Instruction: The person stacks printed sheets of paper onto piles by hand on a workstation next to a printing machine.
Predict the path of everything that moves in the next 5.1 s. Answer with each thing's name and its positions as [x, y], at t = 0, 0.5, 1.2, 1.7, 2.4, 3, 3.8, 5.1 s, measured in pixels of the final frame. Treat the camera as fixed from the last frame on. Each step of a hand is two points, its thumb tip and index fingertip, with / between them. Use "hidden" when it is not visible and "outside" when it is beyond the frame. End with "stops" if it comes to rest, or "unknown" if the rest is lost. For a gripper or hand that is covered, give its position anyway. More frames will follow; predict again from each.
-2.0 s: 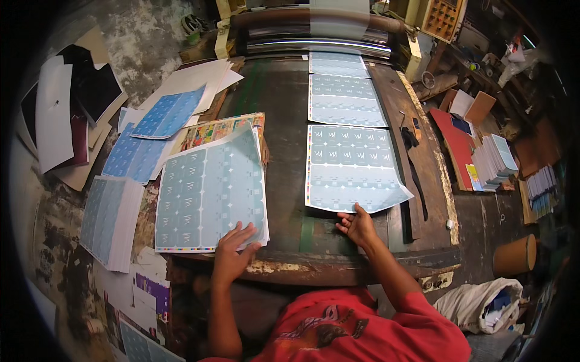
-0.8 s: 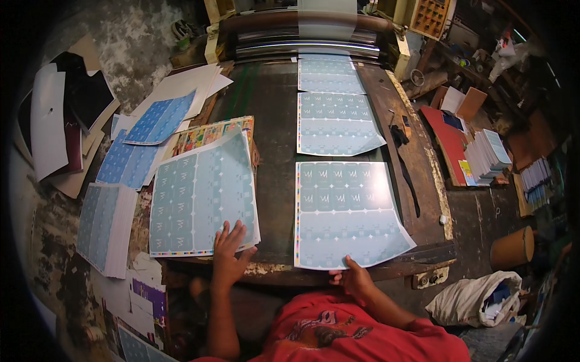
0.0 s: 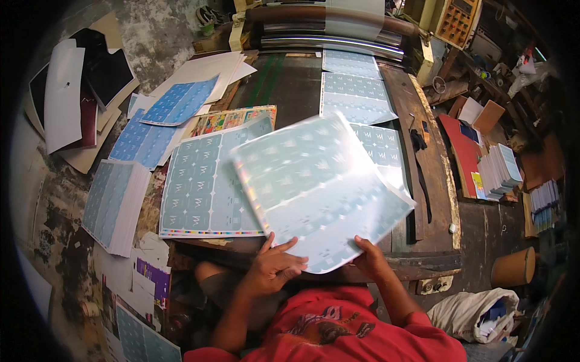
light blue printed sheet: [319, 190] [371, 228] [367, 173] [369, 69] stops
light blue printed sheet: [210, 183] [296, 173] [364, 234] [372, 218] [363, 216] [355, 219] [364, 181] [374, 86]
light blue printed sheet: hidden [224, 182] [224, 182] [224, 182] [224, 182] [224, 182] [221, 178] [364, 222]
left hand: [299, 275]/[301, 264] [291, 252]/[295, 248] [306, 281]/[314, 282] [310, 267]/[318, 269] [324, 272]/[319, 254] [283, 247]/[262, 214] [245, 225]/[252, 220] [256, 222]/[251, 205]
right hand: [358, 238]/[348, 236] [362, 269]/[352, 273] [365, 253]/[354, 253] [364, 236]/[356, 235] [363, 262]/[353, 262] [360, 272]/[351, 274] [377, 227]/[364, 231] [367, 271]/[352, 274]

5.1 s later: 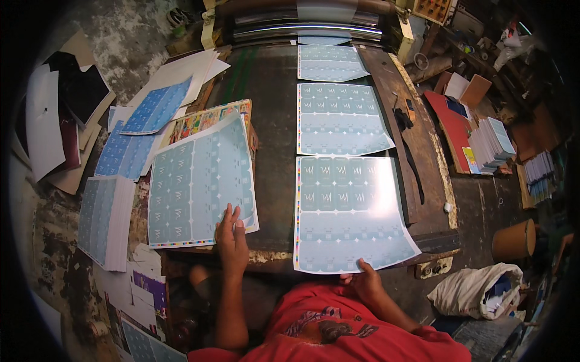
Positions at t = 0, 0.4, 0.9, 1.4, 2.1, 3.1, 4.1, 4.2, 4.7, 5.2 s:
light blue printed sheet: [349, 213] [350, 187] [350, 161] [329, 52] stops
light blue printed sheet: [201, 186] [201, 186] [206, 178] [337, 196] [347, 212] [338, 53] stops
light blue printed sheet: hidden hidden hidden [195, 188] [195, 188] [307, 192] [351, 214] [350, 207] [349, 177] [337, 69]
light blue printed sheet: hidden hidden hidden hidden hidden [198, 189] [198, 189] [198, 189] [202, 187] [314, 191]
left hand: [240, 223]/[232, 206] [247, 228]/[241, 214] [241, 228]/[247, 223] [271, 243]/[239, 200] [255, 240]/[247, 223] [296, 279]/[295, 271] [240, 224]/[235, 211] [242, 226]/[237, 214] [237, 224]/[241, 220] [302, 280]/[299, 260]
right hand: [362, 260]/[347, 265] [362, 231]/[344, 239] [357, 210]/[349, 210] [348, 238]/[340, 239] [352, 261]/[341, 264] [351, 243]/[340, 239] [360, 261]/[344, 264] [361, 254]/[344, 259] [357, 227]/[344, 228] [347, 235]/[337, 230]

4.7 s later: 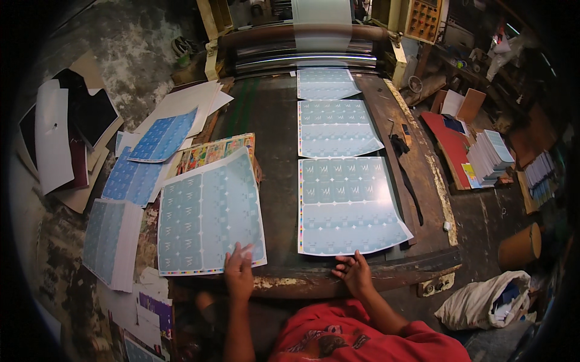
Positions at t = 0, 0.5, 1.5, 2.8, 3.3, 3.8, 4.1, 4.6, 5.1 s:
light blue printed sheet: [349, 205] [334, 101] stops
light blue printed sheet: [210, 217] [314, 221] [355, 238] [321, 78] stops
light blue printed sheet: hidden [211, 210] [211, 210] [311, 231] [348, 243] [351, 217] [331, 110] stops
light blue printed sheet: hidden hidden hidden [212, 221] [212, 221] [212, 221] [212, 221] [211, 221] [297, 216]
left hand: [243, 252]/[247, 248] [306, 303]/[302, 284] [248, 255]/[243, 240] [283, 301]/[274, 274] [255, 265]/[250, 252] [251, 260]/[247, 249] [253, 264]/[250, 255] [252, 263]/[252, 254] [295, 297]/[295, 286]
right hand: [358, 252]/[346, 254] [348, 260]/[338, 256] [346, 279]/[332, 284] [334, 272]/[326, 269] [352, 293]/[343, 293] [355, 264]/[341, 267] [352, 258]/[346, 254] outside [338, 265]/[329, 263]

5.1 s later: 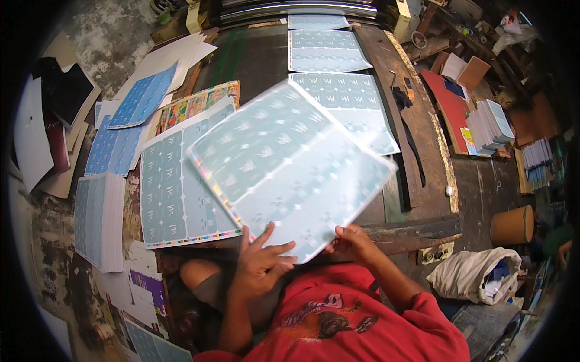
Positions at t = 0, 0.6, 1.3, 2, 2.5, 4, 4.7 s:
light blue printed sheet: [290, 172] [351, 191] [349, 41] stops
light blue printed sheet: [179, 186] [179, 186] [258, 170] [352, 216] [363, 201] [353, 86] [353, 86]
light blue printed sheet: hidden hidden [197, 171] [197, 171] [197, 171] [316, 173] [353, 198]
left hand: [290, 266]/[289, 252] [246, 224]/[242, 210] [273, 250]/[278, 244] [235, 217]/[232, 204] [228, 214]/[221, 200] [293, 254]/[298, 250] [301, 255]/[303, 254]
right hand: [337, 228]/[325, 224] [354, 239]/[338, 245] [361, 217]/[345, 212] [356, 267]/[344, 273] [352, 245]/[336, 250] outside outside

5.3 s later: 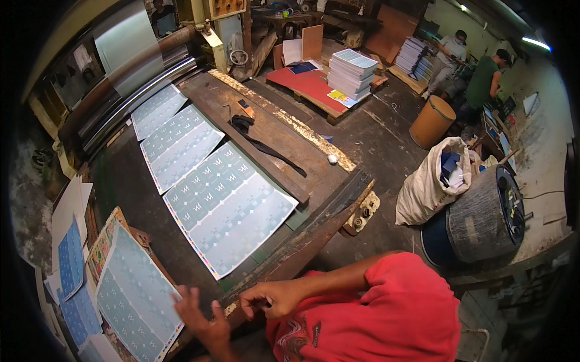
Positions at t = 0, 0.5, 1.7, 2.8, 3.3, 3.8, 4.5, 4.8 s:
light blue printed sheet: [138, 294] [138, 294] [119, 307] [125, 123] stops
light blue printed sheet: hidden hidden [152, 290] [140, 288] [241, 234] [233, 225] [204, 198] [208, 181]
light blue printed sheet: hidden hidden hidden [116, 333] [129, 305] [131, 307] [129, 306] [129, 291]
left hand: [213, 304]/[193, 290] [191, 314]/[179, 305] [160, 333]/[162, 324] [203, 313]/[199, 305] [183, 309]/[158, 306] [175, 307]/[163, 308] [173, 318]/[178, 319] [176, 319]/[178, 319]
right hand: [269, 318]/[253, 318] [250, 291]/[244, 290] [270, 353]/[277, 355] [231, 208]/[225, 223] [279, 264]/[280, 274] [272, 249]/[269, 265] [203, 228]/[204, 216] [147, 176]/[150, 161]

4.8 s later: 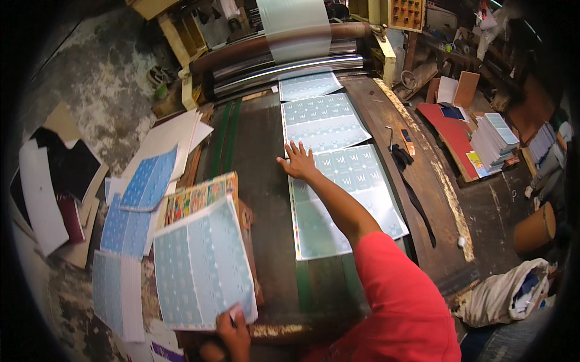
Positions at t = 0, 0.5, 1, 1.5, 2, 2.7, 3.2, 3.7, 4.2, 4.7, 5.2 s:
light blue printed sheet: [343, 199] [330, 180] [284, 125] [284, 125] [284, 125] [284, 125] [284, 125] [284, 125] [284, 125] [284, 125] hidden
light blue printed sheet: [203, 267] [205, 258] [210, 263] [344, 249] [333, 206] [312, 186] stops
light blue printed sheet: hidden hidden hidden [197, 279] [189, 287] [337, 300] [319, 283] [308, 285] stops
light blue printed sheet: hidden hidden hidden hidden hidden [197, 281] [179, 283] [318, 276] [341, 233] [344, 247] [347, 226]
light blue printed sheet: hidden hidden hidden hidden hidden hidden [186, 330] [186, 330] [315, 358] outside [371, 341]
left hand: [236, 313]/[235, 311] [239, 325]/[241, 323] [247, 321]/[247, 314] [258, 318]/[247, 305] [220, 316]/[229, 309] [253, 322]/[246, 311] [206, 319]/[217, 310] [271, 336]/[262, 326] [293, 358]/[295, 355] outside [297, 355]/[303, 349]
right hand: [279, 159]/[288, 145] [315, 148]/[321, 135] [343, 216]/[337, 210] [347, 283]/[339, 289] [354, 244]/[340, 250] [361, 321]/[351, 325] [383, 286]/[371, 287] [363, 310]/[356, 306] [370, 326]/[361, 331] [365, 329]/[357, 333] [349, 332]/[342, 332]

